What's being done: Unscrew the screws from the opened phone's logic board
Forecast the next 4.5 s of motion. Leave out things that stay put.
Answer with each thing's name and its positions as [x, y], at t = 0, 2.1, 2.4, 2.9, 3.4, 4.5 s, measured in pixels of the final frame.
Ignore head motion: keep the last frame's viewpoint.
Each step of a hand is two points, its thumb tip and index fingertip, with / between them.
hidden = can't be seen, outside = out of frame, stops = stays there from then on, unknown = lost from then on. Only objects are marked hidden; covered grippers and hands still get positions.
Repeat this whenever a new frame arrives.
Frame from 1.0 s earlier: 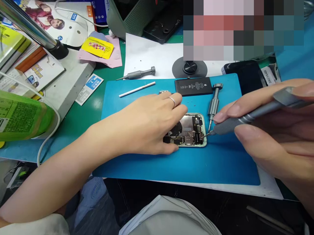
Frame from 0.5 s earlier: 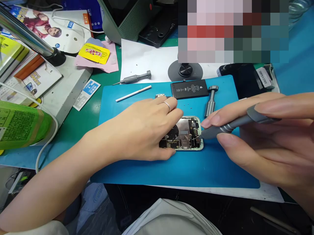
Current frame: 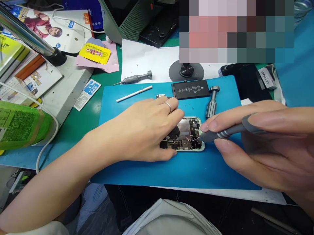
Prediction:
light silver precision screwdriver: [228, 133] [245, 98] [239, 104] [221, 105] stops
gray precision screwdriver with ringed grip: [134, 79] [134, 79] [134, 79] [139, 79] [173, 89] [221, 121]
left hand: [173, 145]/[172, 125] [181, 144]/[171, 121] [133, 65]/[136, 75] [133, 81]/[133, 81] [161, 95]/[159, 96] [218, 132]/[217, 123]

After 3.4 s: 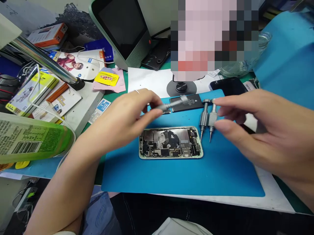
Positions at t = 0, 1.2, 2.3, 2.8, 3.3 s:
gray precision screwdriver with ringed grip: [169, 106] [216, 129] hidden [194, 151] [191, 151]
left hand: [159, 111]/[158, 111] [203, 139]/[201, 132] [179, 164]/[184, 133] [177, 160]/[181, 136] [176, 161]/[180, 136]
right hand: [214, 120]/[213, 105] [208, 156]/[236, 125] unknown

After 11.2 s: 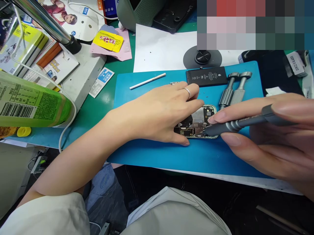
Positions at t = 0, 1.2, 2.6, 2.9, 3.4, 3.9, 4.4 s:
left hand: [183, 138]/[197, 115] [205, 22]/[198, 46] [173, 69]/[172, 74] [177, 76]/[177, 80] [175, 69]/[177, 74] [190, 57]/[179, 76] [197, 149]/[200, 104]

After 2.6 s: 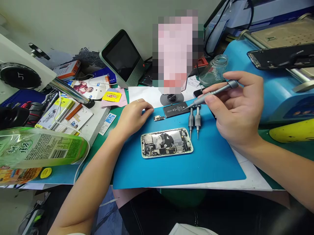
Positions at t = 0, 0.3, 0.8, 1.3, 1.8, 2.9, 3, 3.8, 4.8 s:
gray precision screwdriver with ringed grip: [209, 96] [206, 97] [207, 95] [197, 109] [182, 119] [200, 119] [200, 118] [198, 115] [198, 115]
left hand: [152, 109]/[153, 111] [157, 111]/[158, 113] [154, 108]/[156, 111] [152, 110]/[150, 118] [178, 163]/[174, 129] [175, 156]/[172, 133] [175, 156]/[172, 132] [176, 156]/[172, 135] [173, 157]/[172, 135]
right hand: [201, 99]/[224, 75] [199, 101]/[221, 76] [199, 102]/[221, 74] [192, 118]/[210, 89] [191, 126]/[196, 100] [195, 110]/[195, 102] [194, 111]/[194, 102] [199, 104]/[194, 101] [188, 143]/[179, 147]

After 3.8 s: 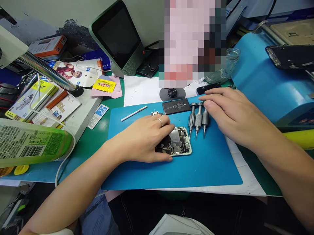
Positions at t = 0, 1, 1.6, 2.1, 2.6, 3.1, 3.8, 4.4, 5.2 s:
dark gray precision screwdriver: [192, 119] [192, 119] [192, 119] [192, 119] [192, 119] [192, 119] [192, 119] [192, 119] [198, 117]
right hand: [204, 102]/[197, 98] [187, 144]/[177, 148] [187, 146]/[174, 149] [187, 146]/[174, 149] [186, 146]/[173, 149] [185, 143]/[174, 146] [207, 103]/[197, 101] [198, 108]/[194, 99] [191, 120]/[196, 100]

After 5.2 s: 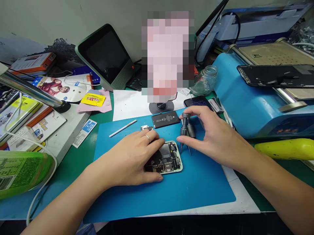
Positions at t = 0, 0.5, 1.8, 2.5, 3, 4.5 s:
dark gray precision screwdriver: [184, 131] [187, 135] [194, 131] [194, 129] stops
gray precision screwdriver with ringed grip: [193, 133] [193, 133] [193, 133] [193, 133] [184, 134] [174, 151]
left hand: [162, 177]/[164, 143] [160, 175]/[162, 144] [159, 174]/[159, 145] stops
right hand: [178, 134]/[181, 113] [188, 129]/[193, 118] [189, 122]/[191, 107] [178, 127]/[177, 112] [178, 132]/[177, 116] [180, 153]/[173, 133]

